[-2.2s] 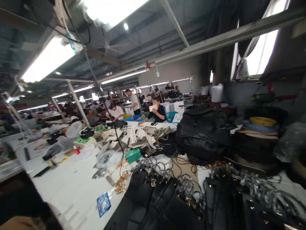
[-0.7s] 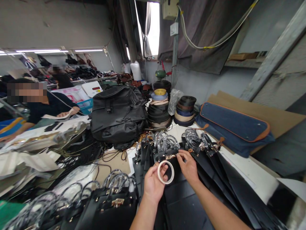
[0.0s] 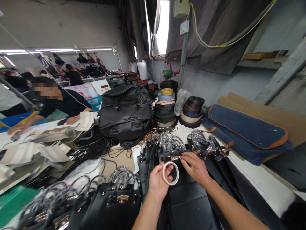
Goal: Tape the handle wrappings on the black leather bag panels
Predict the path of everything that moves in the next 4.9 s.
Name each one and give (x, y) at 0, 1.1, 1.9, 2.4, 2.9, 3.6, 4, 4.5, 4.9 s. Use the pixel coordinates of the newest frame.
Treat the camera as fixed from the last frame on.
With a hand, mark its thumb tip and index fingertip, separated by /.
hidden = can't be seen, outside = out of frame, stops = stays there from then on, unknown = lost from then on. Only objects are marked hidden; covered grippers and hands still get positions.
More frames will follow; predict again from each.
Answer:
roll of white tape: (171, 173) (159, 229) outside outside (179, 222) (175, 210) (174, 191) (173, 170) (171, 168)
black leather bag panel: (186, 201) (184, 227) (165, 203) stops
left hand: (164, 165)/(165, 164) (157, 210)/(159, 216) outside/(156, 209) outside/(176, 218) (178, 208)/(176, 210) (174, 197)/(172, 201) (171, 178)/(175, 177) (169, 165)/(170, 166) (166, 164)/(167, 165)
right hand: (184, 161)/(180, 158) (169, 178)/(165, 178) outside (175, 222)/(179, 228) (176, 210)/(181, 215) (170, 197)/(177, 202) (177, 165)/(176, 168) (179, 158)/(177, 159) (176, 153)/(174, 155)

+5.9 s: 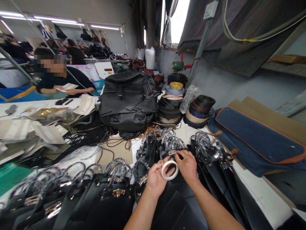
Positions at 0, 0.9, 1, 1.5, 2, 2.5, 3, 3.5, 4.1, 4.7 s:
roll of white tape: (170, 170) (169, 204) (175, 209) (189, 219) (189, 218) (188, 221) (190, 208) (180, 193) (172, 172) (162, 185)
left hand: (161, 165)/(161, 167) (172, 190)/(171, 189) (178, 197)/(176, 193) (194, 223)/(185, 196) (195, 220)/(193, 206) (187, 202)/(186, 202) (184, 188)/(184, 191) (178, 180)/(177, 185) (167, 164)/(167, 168) (156, 179)/(155, 182)
right hand: (176, 154)/(175, 154) (181, 192)/(177, 184) (181, 201)/(177, 193) (195, 213)/(190, 212) (195, 211)/(195, 220) (187, 201)/(188, 206) (184, 185)/(186, 192) (192, 161)/(191, 163) (190, 160)/(187, 161) (188, 154)/(185, 156)

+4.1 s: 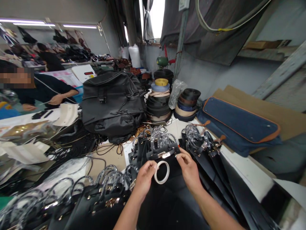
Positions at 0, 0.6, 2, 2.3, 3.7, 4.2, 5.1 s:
roll of white tape: (162, 172) (152, 187) (149, 188) (151, 194) outside outside (182, 219)
left hand: (156, 164)/(157, 168) (146, 183)/(146, 185) (145, 183)/(146, 189) (143, 188)/(145, 191) outside/(168, 224) outside (177, 190)/(181, 203)
right hand: (178, 156)/(176, 158) (177, 150)/(175, 152) (175, 158)/(172, 156) (176, 164)/(173, 160) outside outside (180, 195)/(184, 201)

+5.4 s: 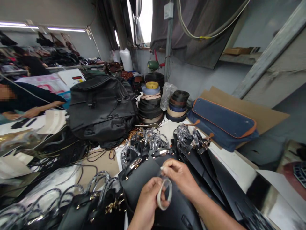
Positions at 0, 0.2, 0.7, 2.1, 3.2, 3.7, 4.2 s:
roll of white tape: (164, 194) (162, 181) (159, 159) (129, 176) (129, 176) (128, 177) (119, 182)
stack of black leather bag panels: (175, 201) (175, 201) (175, 201) (175, 201) (175, 201) (175, 201) (151, 209)
left hand: (162, 180)/(164, 188) (159, 170)/(160, 177) (161, 151)/(163, 153) (128, 168)/(130, 172) (127, 169)/(129, 173) (126, 170)/(128, 173) (118, 176)/(120, 179)
right hand: (164, 170)/(164, 173) (167, 151)/(166, 153) (167, 140)/(166, 141) (164, 156)/(163, 158) (163, 158)/(162, 160) (162, 158)/(163, 161) (161, 163)/(163, 158)

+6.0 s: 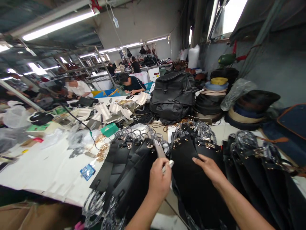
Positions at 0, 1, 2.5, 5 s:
roll of white tape: (168, 166) (176, 182) (120, 164) hidden
stack of black leather bag panels: (194, 182) (185, 180) (149, 169) (113, 165)
left hand: (169, 164)/(172, 167) (172, 170)/(172, 171) (122, 155)/(123, 157) (89, 159)/(91, 161)
right hand: (194, 158)/(192, 155) (185, 166)/(189, 161) (150, 164)/(154, 163) (119, 162)/(123, 159)

